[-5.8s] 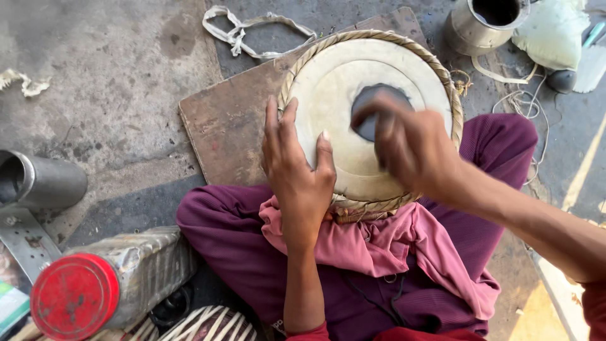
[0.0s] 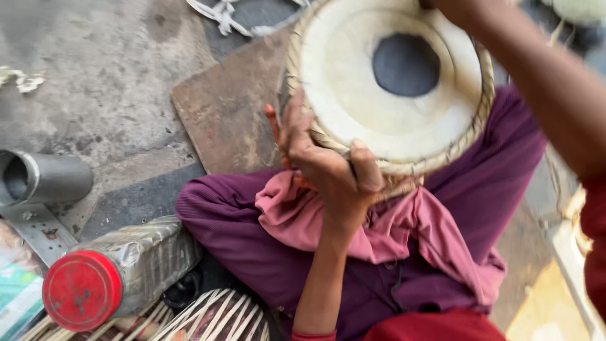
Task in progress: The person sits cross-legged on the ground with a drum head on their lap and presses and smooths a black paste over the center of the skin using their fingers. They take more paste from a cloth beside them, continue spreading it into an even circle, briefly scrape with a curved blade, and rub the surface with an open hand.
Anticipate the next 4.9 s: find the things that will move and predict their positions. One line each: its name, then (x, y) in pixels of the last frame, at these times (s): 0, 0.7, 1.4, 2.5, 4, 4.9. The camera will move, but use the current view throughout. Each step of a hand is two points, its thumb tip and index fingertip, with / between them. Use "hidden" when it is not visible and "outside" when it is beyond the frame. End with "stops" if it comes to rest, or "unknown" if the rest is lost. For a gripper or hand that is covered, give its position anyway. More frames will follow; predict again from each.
tabla drum with cream skin and black center: (390, 81) (357, 96) (337, 111) (371, 92) (407, 62) (407, 59)
dark smooth polishing stone: hidden (532, 91) outside hidden hidden hidden
left hand: (361, 130)/(315, 101) (369, 177)/(333, 120) (416, 172)/(419, 92) (476, 294)/(516, 218) (385, 109)/(370, 73) (383, 102)/(374, 66)
right hand: (365, 29)/(387, 8) (576, 5)/(547, 29) (411, 50)/(425, 50) (572, 113)/(590, 114) (437, 17)/outside (420, 14)/outside

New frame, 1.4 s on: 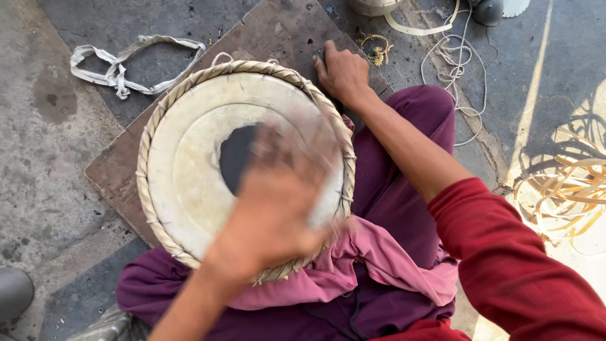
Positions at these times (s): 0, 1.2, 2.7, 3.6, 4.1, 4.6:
tabla drum with cream skin and black center: (244, 169) (266, 149) (287, 116) (285, 115) (280, 93) (288, 93)
dark smooth polishing stone: (488, 11) hidden hidden hidden (302, 98) (302, 89)
left hand: (333, 214)/(313, 136) (401, 339)/(420, 256) (265, 186)/(245, 146) (258, 182)/(244, 141) (257, 178)/(245, 141) (257, 170)/(245, 136)
right hand: (324, 60)/(339, 55) (487, 86)/(503, 83) (292, 77)/(276, 35) (279, 73)/(283, 41) (284, 83)/(276, 58) (278, 84)/(265, 66)

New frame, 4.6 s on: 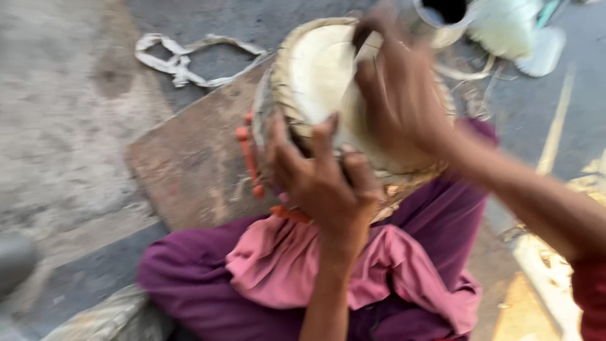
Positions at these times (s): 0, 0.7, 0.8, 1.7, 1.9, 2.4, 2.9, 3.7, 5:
tabla drum with cream skin and black center: (362, 99) (361, 120) (366, 99) (363, 106) (357, 97) (352, 105) (346, 112) (344, 116) (326, 153)
dark smooth polishing stone: (370, 99) (373, 86) (374, 84) (332, 46) hidden hidden hidden hidden hidden
left hand: (337, 158)/(323, 129) (346, 168)/(316, 138) (345, 156)/(305, 137) (336, 168)/(300, 158) (335, 154)/(287, 144) (313, 172)/(279, 167) (321, 168)/(285, 165) (303, 163)/(264, 162) (291, 235)/(253, 240)
right hand: (370, 86)/(360, 70) (365, 48)/(374, 21) (363, 70)/(371, 44) (329, 78)/(336, 61) (322, 72)/(331, 56) (300, 60)/(303, 49) (296, 61)/(287, 19) (324, 61)/(314, 24) (322, 56)/(321, 60)

